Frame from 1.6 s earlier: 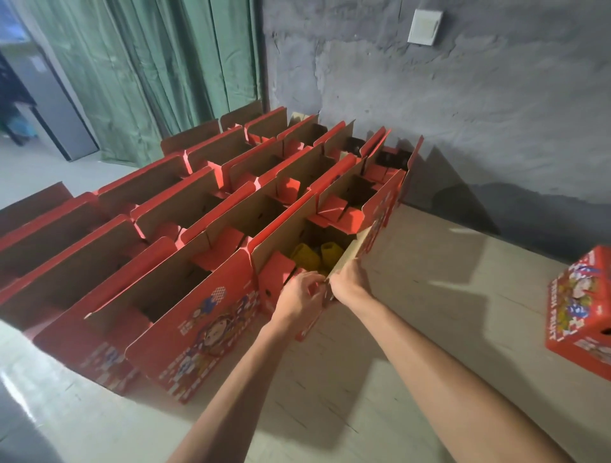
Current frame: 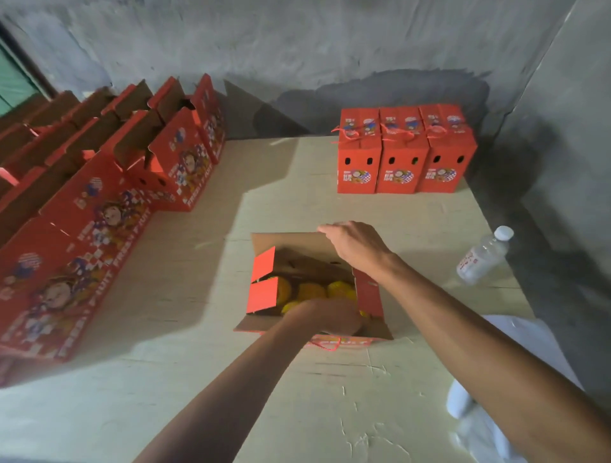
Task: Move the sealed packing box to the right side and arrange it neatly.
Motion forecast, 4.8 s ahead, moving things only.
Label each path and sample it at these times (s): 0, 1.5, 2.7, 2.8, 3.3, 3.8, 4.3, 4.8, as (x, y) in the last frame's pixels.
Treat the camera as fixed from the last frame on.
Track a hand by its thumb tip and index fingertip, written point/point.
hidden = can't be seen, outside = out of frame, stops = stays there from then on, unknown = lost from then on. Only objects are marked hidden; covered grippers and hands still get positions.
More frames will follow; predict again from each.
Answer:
red cardboard fruit box: (313, 289) (315, 299) (295, 306) (292, 307) (295, 304) (298, 299) stops
left hand: (360, 321)/(350, 324) (255, 285)/(255, 283) (241, 282)/(246, 279) (245, 283)/(245, 280) (258, 291)/(256, 268) (222, 300)/(238, 283) (228, 309)/(247, 275) (251, 281)/(243, 275)
right hand: (340, 232)/(319, 225) (391, 286)/(389, 286) (347, 292)/(342, 269) (342, 292)/(348, 267) (326, 303)/(340, 278) (369, 300)/(362, 296) (392, 302)/(379, 291) (356, 286)/(365, 282)

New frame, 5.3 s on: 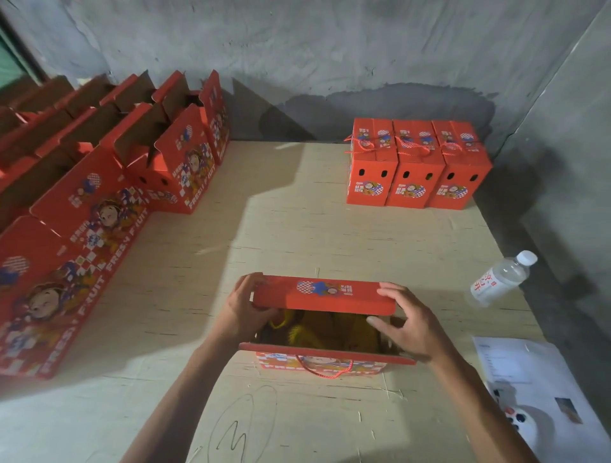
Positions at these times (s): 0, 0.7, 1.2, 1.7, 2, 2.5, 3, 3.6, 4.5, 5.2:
left hand: (278, 312)/(269, 287) (290, 311)/(276, 287) (290, 309)/(278, 292) (290, 309)/(279, 291) (291, 310)/(270, 280) (258, 288)/(254, 295) (277, 321)/(282, 316) (272, 339)/(268, 294) (304, 310)/(300, 312) (311, 302)/(302, 284)
right hand: (372, 322)/(379, 292) (359, 316)/(367, 283) (386, 308)/(410, 303) (377, 316)/(368, 297) (372, 327)/(364, 299) (371, 328)/(365, 297) (371, 329)/(378, 322) (387, 353)/(374, 322) (373, 311)/(379, 322) (366, 305)/(389, 283)

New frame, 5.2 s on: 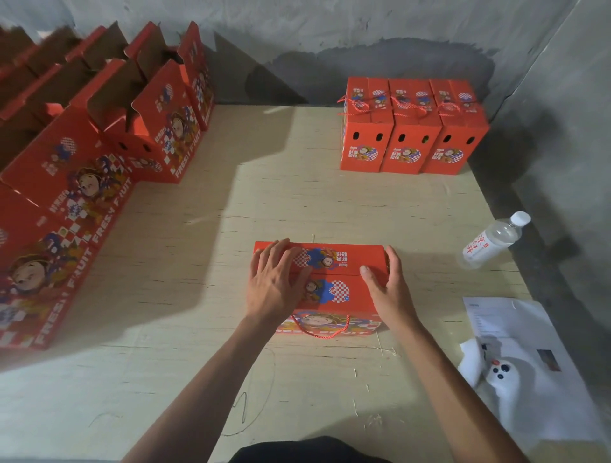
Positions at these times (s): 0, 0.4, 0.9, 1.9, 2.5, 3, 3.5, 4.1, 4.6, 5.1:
red cardboard fruit box: (323, 287) (318, 286) (312, 283) (310, 296) (310, 302) (309, 306) (307, 306) (310, 272) (303, 174) (324, 115)
left hand: (307, 266)/(297, 248) (278, 283)/(248, 278) (278, 277)/(284, 276) (266, 246)/(286, 256) (290, 260)/(307, 252) (325, 238)/(330, 256) (288, 244)/(283, 279) (320, 316)/(291, 223) (291, 189)/(275, 139) (314, 125)/(306, 89)
right hand: (362, 267)/(385, 246) (342, 262)/(357, 243) (354, 251)/(369, 270) (330, 276)/(334, 311) (352, 247)/(358, 221) (325, 273)/(355, 263) (282, 266)/(280, 290) (299, 169)/(306, 186) (291, 74)/(297, 88) (316, 38)/(319, 50)

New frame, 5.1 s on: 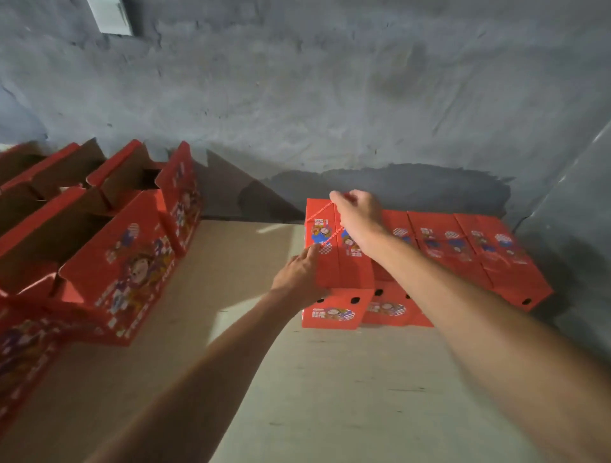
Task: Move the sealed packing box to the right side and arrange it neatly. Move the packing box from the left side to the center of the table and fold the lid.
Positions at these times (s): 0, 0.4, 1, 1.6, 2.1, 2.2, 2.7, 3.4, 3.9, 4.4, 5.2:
red cardboard fruit box: (91, 269) (91, 269) (91, 269) (94, 265) (112, 294) (128, 313) outside outside outside outside outside
left hand: (328, 294)/(316, 242) (325, 274)/(324, 237) (163, 264)/(162, 246) (69, 288)/(56, 257) (99, 316)/(105, 300) (98, 337)/(108, 324) outside outside outside outside outside
right hand: (334, 193)/(339, 209) (344, 207)/(343, 220) (161, 239)/(182, 242) (54, 260)/(102, 252) (140, 293)/(148, 288) (155, 322)/(163, 312) outside outside outside outside outside

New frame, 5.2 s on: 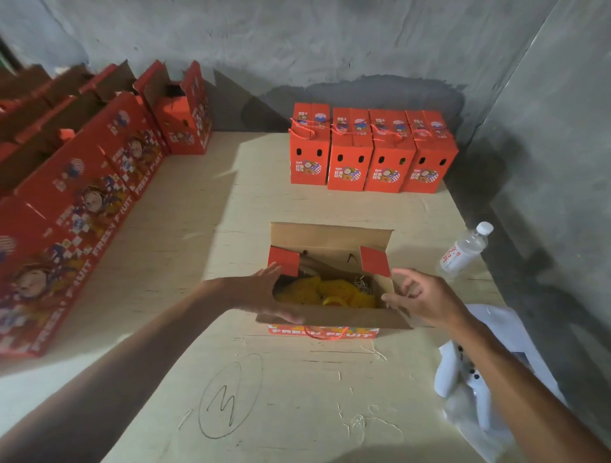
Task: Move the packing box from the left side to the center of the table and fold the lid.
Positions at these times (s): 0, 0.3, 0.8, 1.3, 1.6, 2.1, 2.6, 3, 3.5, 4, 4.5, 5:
red cardboard fruit box: (328, 284) (331, 291) (332, 288) (332, 299) (329, 300) (328, 300) (329, 299) (328, 293) stops
left hand: (300, 325)/(295, 269) (315, 298)/(284, 265) (289, 251)/(271, 233) (313, 270)/(286, 249) (299, 279)/(291, 254) (298, 274)/(294, 248) (300, 276)/(281, 255) (303, 271)/(283, 254) (303, 272)/(282, 258) (290, 249)/(285, 259) (264, 289)/(284, 286) (248, 307)/(284, 276)
right hand: (383, 299)/(387, 274) (384, 266)/(396, 284) (382, 266)/(402, 239) (358, 274)/(378, 255) (364, 276)/(373, 255) (360, 283)/(372, 257) (362, 281)/(385, 267) (380, 241)/(393, 254) (375, 280)/(370, 271) (372, 282)/(363, 266) (377, 288)/(374, 289) (403, 315)/(378, 286)

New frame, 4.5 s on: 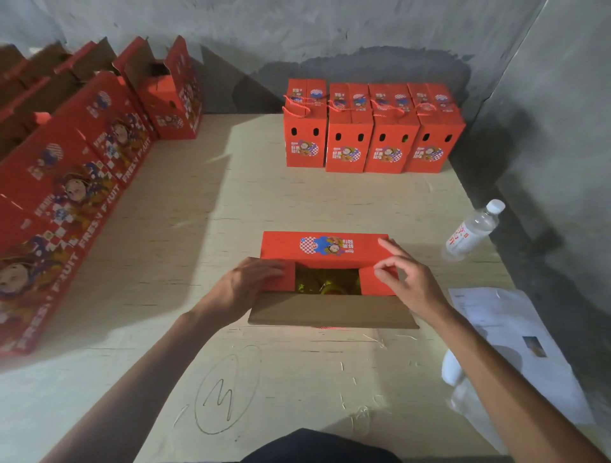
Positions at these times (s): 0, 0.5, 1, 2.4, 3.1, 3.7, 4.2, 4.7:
red cardboard fruit box: (327, 281) (328, 280) (329, 279) (323, 279) (327, 278) (315, 272) (288, 276) (288, 278)
left hand: (258, 278)/(279, 274) (242, 298)/(279, 263) (271, 288)/(273, 255) (324, 259)/(321, 265) (291, 255)/(282, 263) (284, 246)/(240, 249) (268, 237)/(266, 257) (276, 258)/(257, 281)
right hand: (380, 274)/(377, 275) (409, 301)/(382, 272) (398, 285)/(385, 260) (366, 259)/(366, 263) (373, 253)/(379, 245) (354, 245)/(373, 246) (309, 266)/(316, 280) (295, 247)/(299, 246)

